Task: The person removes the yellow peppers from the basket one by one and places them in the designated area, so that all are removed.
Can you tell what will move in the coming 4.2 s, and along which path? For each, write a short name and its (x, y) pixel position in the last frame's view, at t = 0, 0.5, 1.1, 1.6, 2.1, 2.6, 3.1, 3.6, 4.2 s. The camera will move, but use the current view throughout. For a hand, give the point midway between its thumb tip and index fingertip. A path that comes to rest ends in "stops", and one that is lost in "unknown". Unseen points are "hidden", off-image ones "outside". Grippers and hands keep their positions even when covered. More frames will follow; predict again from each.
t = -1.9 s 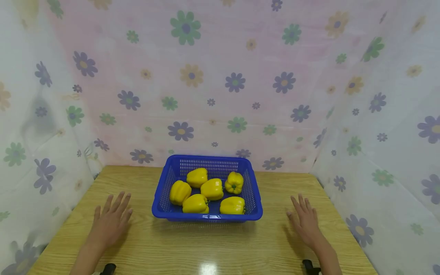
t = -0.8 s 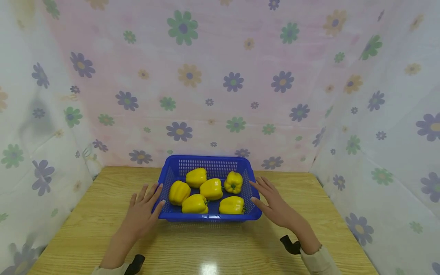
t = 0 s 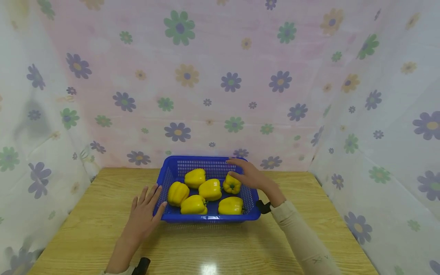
right hand: (232, 168) (232, 178) (235, 182) (230, 181) (230, 179) stops

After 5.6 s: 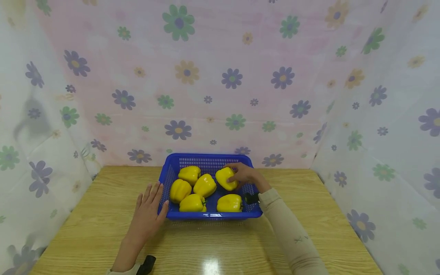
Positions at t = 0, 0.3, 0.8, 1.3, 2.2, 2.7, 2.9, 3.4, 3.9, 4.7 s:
yellow bell pepper: (226, 179) (225, 176) (226, 176) (230, 181) (246, 193) (260, 201) (271, 200) (274, 194) (270, 187) (265, 177)
right hand: (229, 175) (229, 172) (229, 170) (234, 173) (255, 186) (270, 196) (281, 196) (284, 190) (277, 183) (271, 173)

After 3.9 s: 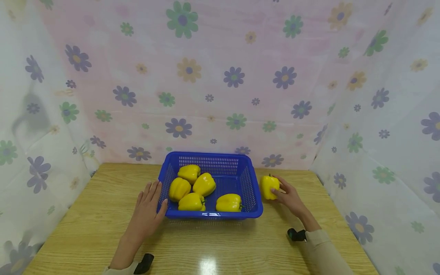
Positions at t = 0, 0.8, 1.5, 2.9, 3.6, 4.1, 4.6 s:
yellow bell pepper: (269, 187) (265, 177) stops
right hand: (277, 183) (271, 173) (270, 172) (270, 171) (269, 171) (275, 167) (262, 161)

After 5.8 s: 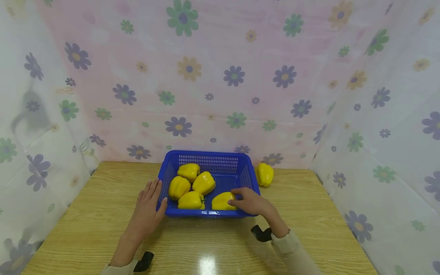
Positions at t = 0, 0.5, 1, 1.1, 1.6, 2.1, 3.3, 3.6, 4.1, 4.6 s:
yellow bell pepper: (224, 202) (220, 201) (215, 198) (214, 198) (213, 198) (217, 197) (213, 199) stops
right hand: (233, 201) (230, 204) (220, 196) (218, 196) (217, 192) (222, 191) (217, 195) (218, 192) (217, 193) (215, 195)

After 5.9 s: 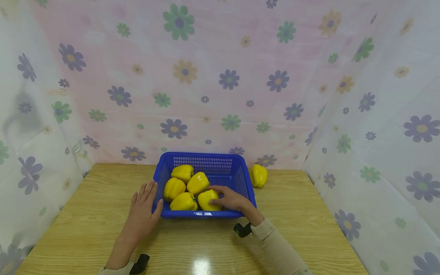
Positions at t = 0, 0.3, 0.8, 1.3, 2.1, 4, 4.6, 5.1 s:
yellow bell pepper: (209, 200) (210, 198) (212, 193) (223, 185) (247, 181) (275, 178) stops
right hand: (211, 196) (212, 192) (215, 186) (229, 179) (255, 177) (283, 173) stops

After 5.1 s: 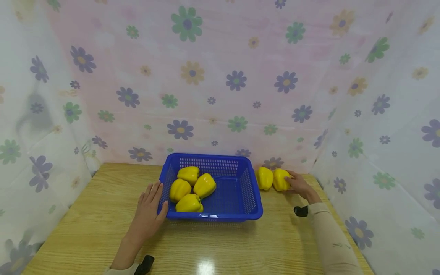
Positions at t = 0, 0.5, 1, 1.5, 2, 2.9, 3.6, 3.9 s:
right hand: (290, 174) (291, 175) (293, 171) (277, 169) (243, 186) (219, 193) (217, 185) (217, 184)

